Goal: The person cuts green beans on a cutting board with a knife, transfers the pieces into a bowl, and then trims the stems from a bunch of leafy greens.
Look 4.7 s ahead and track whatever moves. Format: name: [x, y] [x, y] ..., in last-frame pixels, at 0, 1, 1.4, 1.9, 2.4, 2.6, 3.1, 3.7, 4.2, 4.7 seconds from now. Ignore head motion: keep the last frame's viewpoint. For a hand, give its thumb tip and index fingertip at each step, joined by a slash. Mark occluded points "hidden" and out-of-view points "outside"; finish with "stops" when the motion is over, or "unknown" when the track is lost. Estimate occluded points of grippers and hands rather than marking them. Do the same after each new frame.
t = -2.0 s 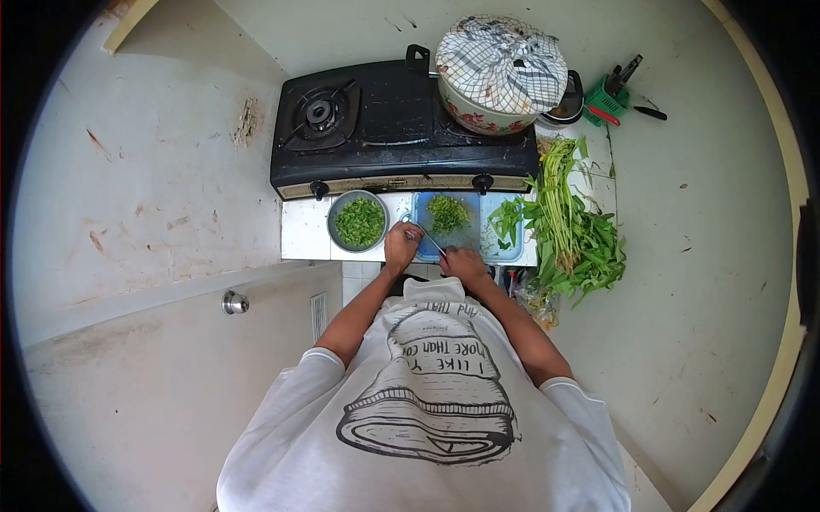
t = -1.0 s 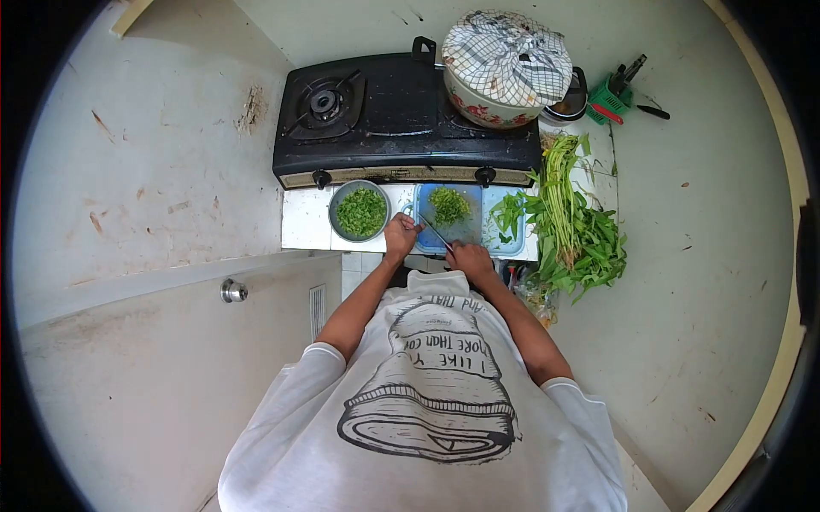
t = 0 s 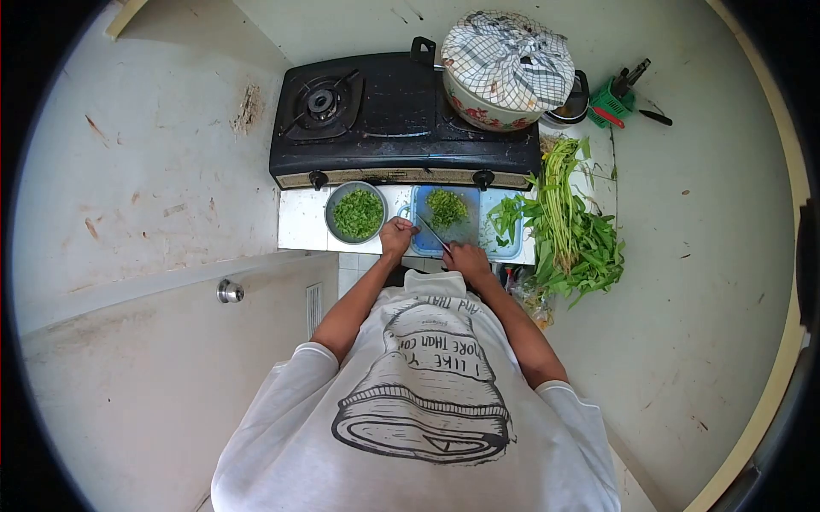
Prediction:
red-handled kitchen knife: [443, 243] [441, 241] [442, 247] [463, 234] [464, 238] [463, 238] [473, 249] [501, 288] [509, 296] [512, 285]
left hand: [419, 229]/[411, 227] [419, 229]/[410, 230] [417, 232]/[409, 235] [420, 223]/[418, 214] [437, 231]/[447, 215] [437, 229]/[448, 214] [445, 214]/[452, 203] [502, 229]/[515, 220] [504, 218]/[506, 211] [503, 227]/[512, 222]
right hand: [445, 254]/[455, 251] [444, 254]/[454, 251] [444, 256]/[452, 252] [460, 245]/[469, 251] [463, 247]/[475, 250] [461, 250]/[475, 252] [471, 263]/[480, 268] [497, 297]/[499, 303] [504, 302]/[505, 311] [507, 287]/[508, 295]

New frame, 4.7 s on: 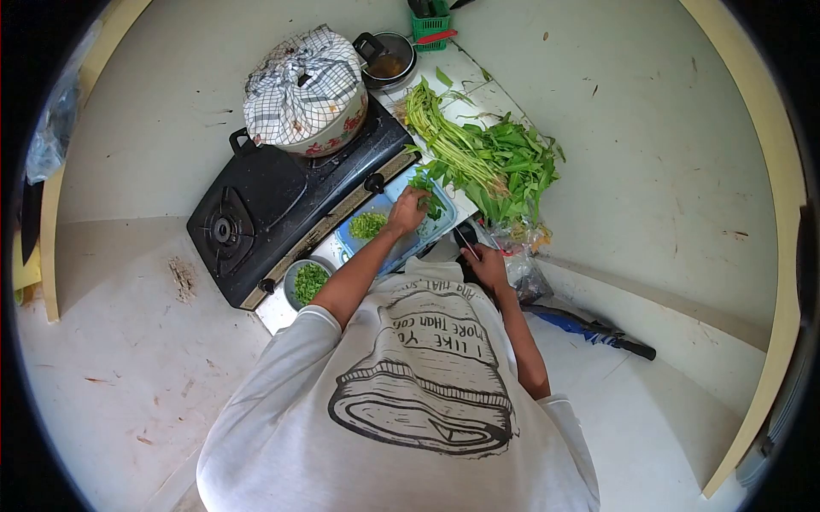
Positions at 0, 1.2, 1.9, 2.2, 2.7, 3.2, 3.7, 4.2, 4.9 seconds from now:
red-handled kitchen knife: [468, 244] [469, 223] [470, 225] [471, 225] [471, 227] [466, 215] [431, 182] [432, 170] [387, 171]
thin green leafy sprig: [424, 198] [409, 196] [409, 203] [413, 203] [417, 202] [410, 206] [409, 202] [421, 195] [385, 207]
left hand: [423, 205]/[426, 194] [408, 202]/[409, 193] [415, 204]/[414, 196] [419, 207]/[415, 196] [422, 204]/[420, 200] [417, 204]/[418, 201] [414, 200]/[413, 196] [421, 198]/[420, 196] [386, 208]/[382, 201]
right hand: [464, 250]/[473, 254] [466, 233]/[473, 237] [468, 235]/[474, 241] [470, 237]/[474, 241] [471, 239]/[477, 245] [462, 229]/[473, 232] [432, 199]/[438, 194] [432, 191]/[437, 188] [391, 205]/[399, 197]

